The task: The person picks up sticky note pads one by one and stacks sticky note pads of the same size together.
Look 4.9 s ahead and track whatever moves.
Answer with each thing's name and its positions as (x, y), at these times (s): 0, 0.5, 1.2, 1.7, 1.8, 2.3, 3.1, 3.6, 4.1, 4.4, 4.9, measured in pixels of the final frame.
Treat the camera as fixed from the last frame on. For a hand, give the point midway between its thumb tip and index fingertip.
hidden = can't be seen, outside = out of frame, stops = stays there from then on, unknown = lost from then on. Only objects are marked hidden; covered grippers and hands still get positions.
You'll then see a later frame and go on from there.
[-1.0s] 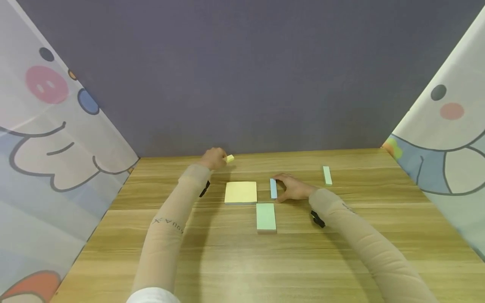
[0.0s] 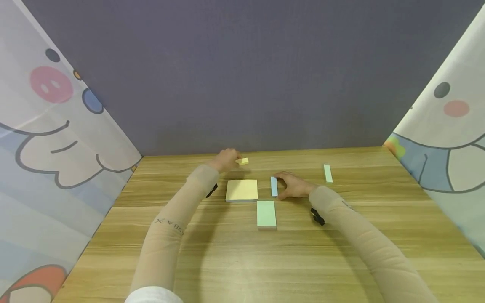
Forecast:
narrow yellow sticky note pad: (242, 161) (251, 167) (261, 179) (267, 182) (267, 182) (271, 185) stops
left hand: (239, 164) (249, 169) (260, 180) (266, 185) (267, 185) (272, 188) (275, 191) (274, 191) (267, 186) (270, 188) (271, 189)

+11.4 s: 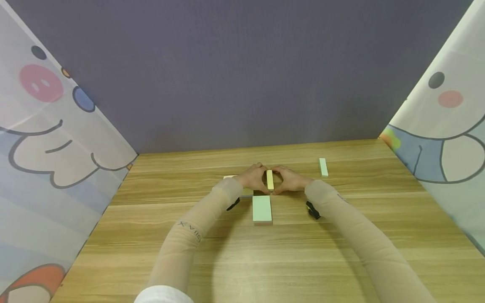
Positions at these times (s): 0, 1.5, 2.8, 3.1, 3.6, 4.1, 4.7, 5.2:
narrow pink sticky note pad: hidden hidden (322, 191) (322, 192) (321, 191) (321, 191) (317, 189) (307, 185)
right hand: (271, 182) (280, 177) (319, 189) (321, 194) (319, 193) (319, 193) (313, 190) (303, 184)

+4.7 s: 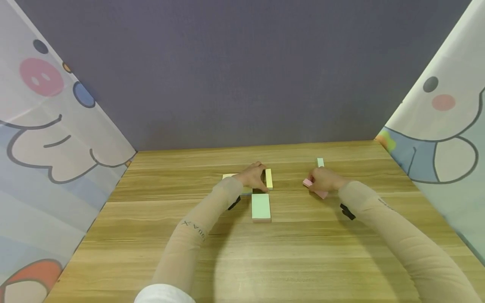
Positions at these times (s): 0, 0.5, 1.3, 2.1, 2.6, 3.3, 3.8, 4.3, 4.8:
narrow pink sticky note pad: (315, 188) (305, 183) (287, 176) (276, 176) (273, 177) stops
right hand: (312, 189) (301, 183) (284, 175) (275, 175) (273, 177) (271, 177) (270, 177) (271, 175) (279, 182)

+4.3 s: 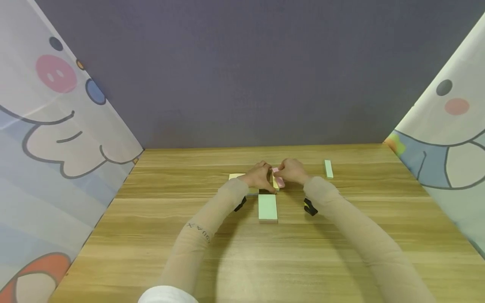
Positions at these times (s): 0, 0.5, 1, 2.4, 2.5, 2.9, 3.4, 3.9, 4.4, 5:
right hand: (278, 176) (286, 183) (285, 188) (280, 186) (280, 186) (279, 186) (281, 186) (280, 187) (286, 184) (318, 168)

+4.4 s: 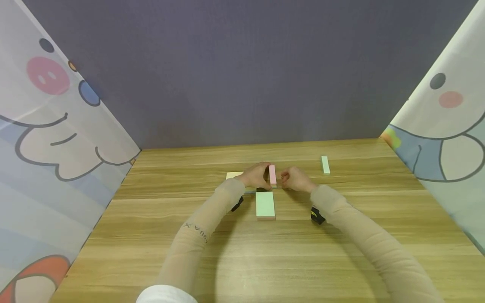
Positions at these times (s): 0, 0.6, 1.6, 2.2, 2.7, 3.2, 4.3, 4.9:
narrow green sticky note pad: (325, 165) hidden (325, 165) (324, 166) (324, 166) (321, 164) (304, 161) (293, 161)
right hand: (283, 182) (314, 164) (327, 171) (328, 172) (329, 172) (326, 170) (305, 166) (293, 167)

